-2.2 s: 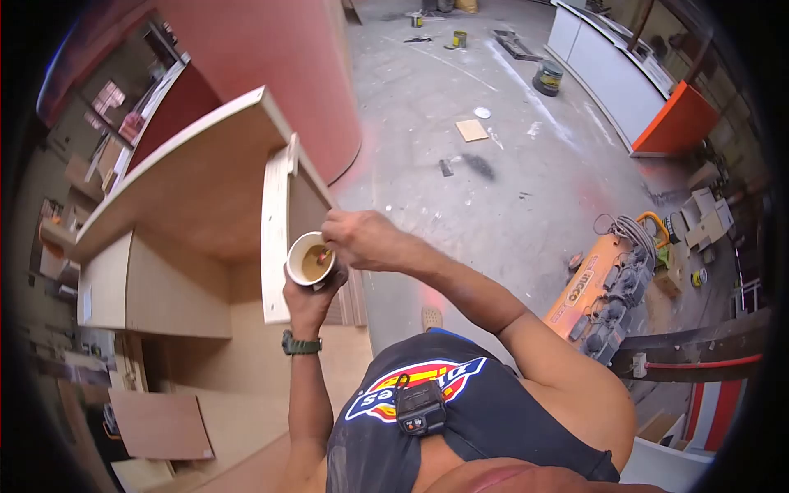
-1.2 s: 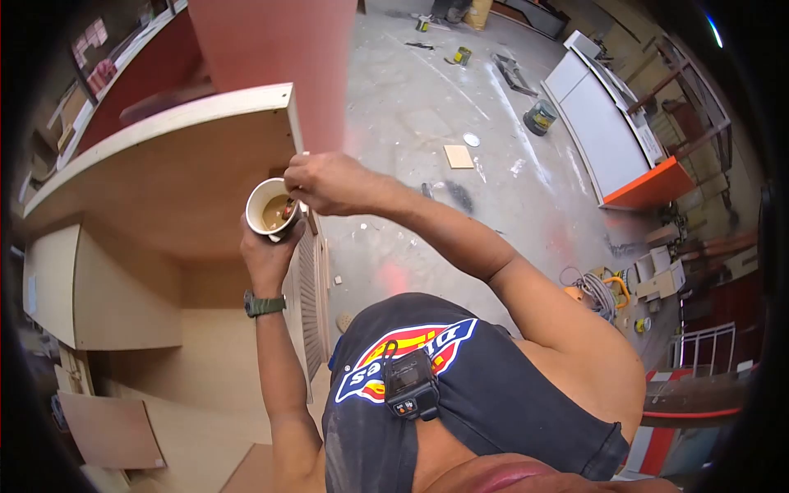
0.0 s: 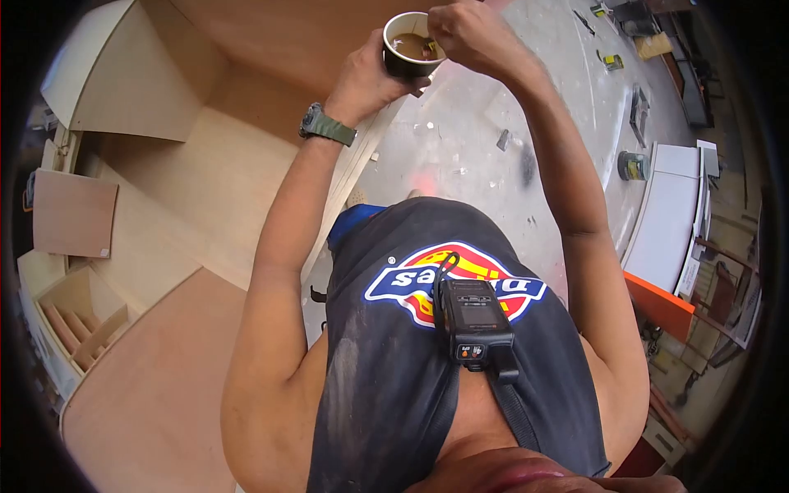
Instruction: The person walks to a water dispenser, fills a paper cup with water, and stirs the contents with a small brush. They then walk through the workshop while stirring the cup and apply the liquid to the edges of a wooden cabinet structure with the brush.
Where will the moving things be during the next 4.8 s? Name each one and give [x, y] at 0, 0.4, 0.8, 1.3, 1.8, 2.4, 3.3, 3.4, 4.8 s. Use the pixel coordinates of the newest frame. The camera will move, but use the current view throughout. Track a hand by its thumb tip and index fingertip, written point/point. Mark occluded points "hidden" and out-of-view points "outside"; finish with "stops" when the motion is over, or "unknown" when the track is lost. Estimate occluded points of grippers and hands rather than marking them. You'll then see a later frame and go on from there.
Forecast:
small black and yellow brush: [430, 48] [415, 51] [412, 36] [421, 39] [444, 20] [448, 21] [467, 29] [465, 30] [448, 22]
left hand: [428, 83]/[398, 34] [425, 80]/[395, 33] [430, 72]/[406, 30] [429, 74]/[403, 33] [417, 68]/[396, 23] outside [474, 22]/[468, 21] [477, 24]/[471, 22] [381, 3]/outside
right hand: [431, 35]/[436, 32] [410, 47]/[411, 40] [418, 39]/[418, 33] [423, 45]/[422, 37] [478, 10]/[473, 4] [479, 10]/[473, 2] [484, 29]/[487, 22] [484, 31]/[491, 26] [462, 18]/[461, 16]

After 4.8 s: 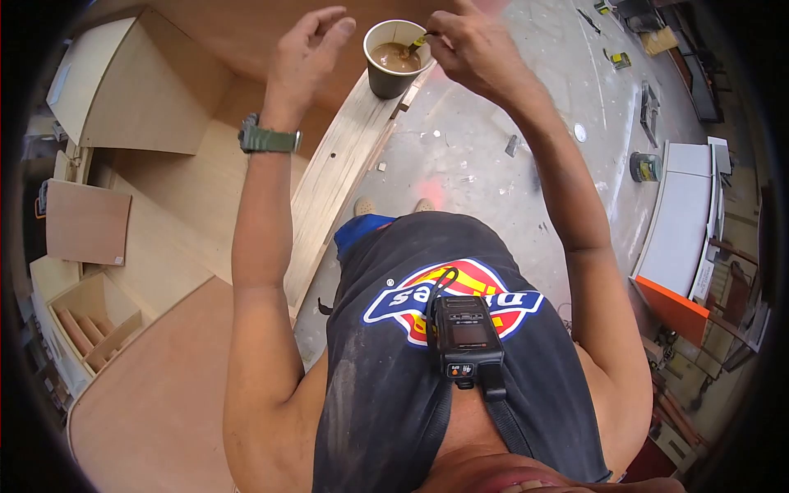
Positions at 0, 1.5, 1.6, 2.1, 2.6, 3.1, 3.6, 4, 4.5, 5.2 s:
dark paper cup with white inside: [396, 59] [388, 61] [389, 59] [509, 46] [404, 59] [397, 59] [397, 60] [399, 59] stops
small black and yellow brush: [419, 42] [399, 58] [404, 53] [402, 47] [403, 44] [394, 49] [395, 56] [400, 60] [406, 46] [399, 52]
left hand: [349, 30]/[342, 13] [410, 96]/[383, 61] [408, 94]/[382, 59] stops
right hand: [433, 36]/[433, 33] [404, 68]/[406, 65] [413, 60]/[413, 56] [415, 45]/[412, 36] [415, 28]/[415, 25] [404, 44]/[399, 38] [401, 57]/[396, 49] [404, 58]/[396, 48] [411, 49]/[402, 39] [411, 45]/[417, 39]

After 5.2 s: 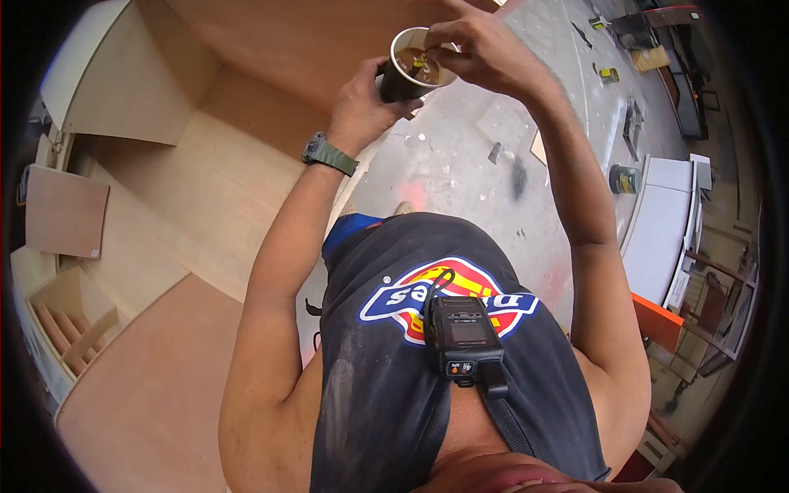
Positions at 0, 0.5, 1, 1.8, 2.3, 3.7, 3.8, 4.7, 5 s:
small black and yellow brush: [422, 60] [428, 60] [431, 41] [424, 68] [426, 52] [426, 63] [419, 68] [422, 42] [424, 49]
right hand: [435, 56]/[441, 50] [444, 51]/[447, 50] [456, 34]/[462, 32] [435, 57]/[426, 47] [438, 49]/[429, 43] [432, 58]/[426, 52] [427, 60]/[420, 54] [439, 44]/[444, 42] [439, 45]/[432, 38]

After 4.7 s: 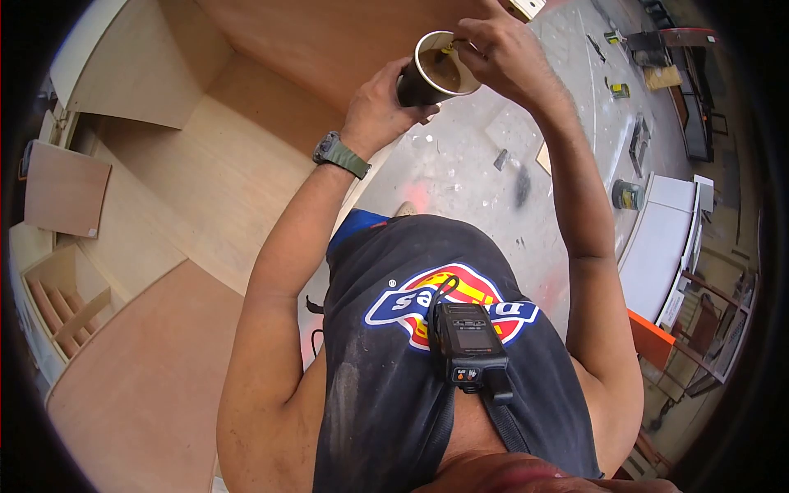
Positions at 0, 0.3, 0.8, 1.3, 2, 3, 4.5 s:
small black and yellow brush: [448, 49] [447, 56] [440, 61] [440, 75] [435, 66] [443, 56] [456, 72]
right hand: [465, 53]/[469, 51] [463, 53]/[457, 45] [444, 65]/[443, 55] [456, 80]/[447, 69] [440, 75]/[442, 67] [461, 55]/[467, 53] [469, 68]/[471, 64]

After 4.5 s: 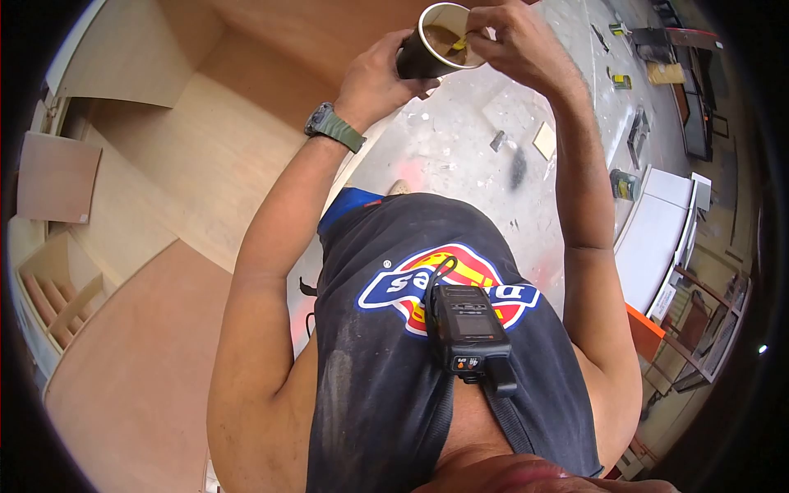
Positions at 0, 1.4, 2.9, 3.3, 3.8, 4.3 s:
small black and yellow brush: [460, 44] [450, 38] [455, 27] [453, 49] [453, 24] [445, 46]
right hand: [474, 41]/[476, 37] [468, 30]/[465, 25] [464, 34]/[468, 27] [460, 39]/[471, 37] [465, 27]/[471, 23] [460, 41]/[463, 38]

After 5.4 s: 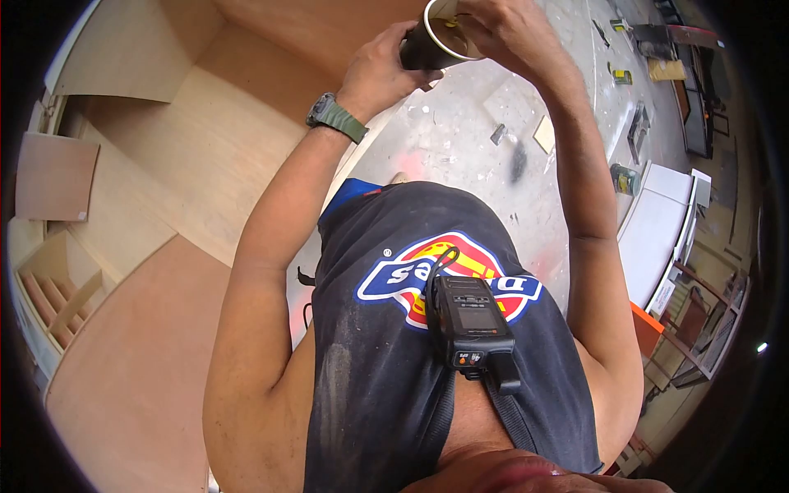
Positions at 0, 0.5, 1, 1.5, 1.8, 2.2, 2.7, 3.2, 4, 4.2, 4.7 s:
dark paper cup with white inside: [443, 35] [437, 36] [439, 36] [447, 34] [448, 33] [445, 42] [449, 54] [450, 52] [441, 49] stops
small black and yellow brush: [454, 21] [441, 30] [451, 39] [455, 18] [453, 34] [483, 32] [480, 28] [490, 40] [460, 40] [481, 32] [476, 34]
left hand: [438, 75]/[419, 26] [438, 74]/[419, 26] [441, 77]/[418, 27] [443, 77]/[419, 26] [436, 74]/[421, 27] [435, 87]/[414, 27] [428, 89]/[401, 40] [425, 77]/[400, 39] [380, 66]/[355, 44] [392, 67]/[371, 48] [397, 75]/[377, 53]
right hand: [464, 26]/[465, 12] [459, 38]/[456, 31] [460, 37]/[457, 27] [474, 18]/[483, 16] [468, 26]/[468, 16] [515, 37]/[514, 29] [518, 25]/[514, 23] [525, 25]/[519, 17] [479, 37]/[480, 30] [493, 32]/[486, 27] [487, 54]/[474, 45]

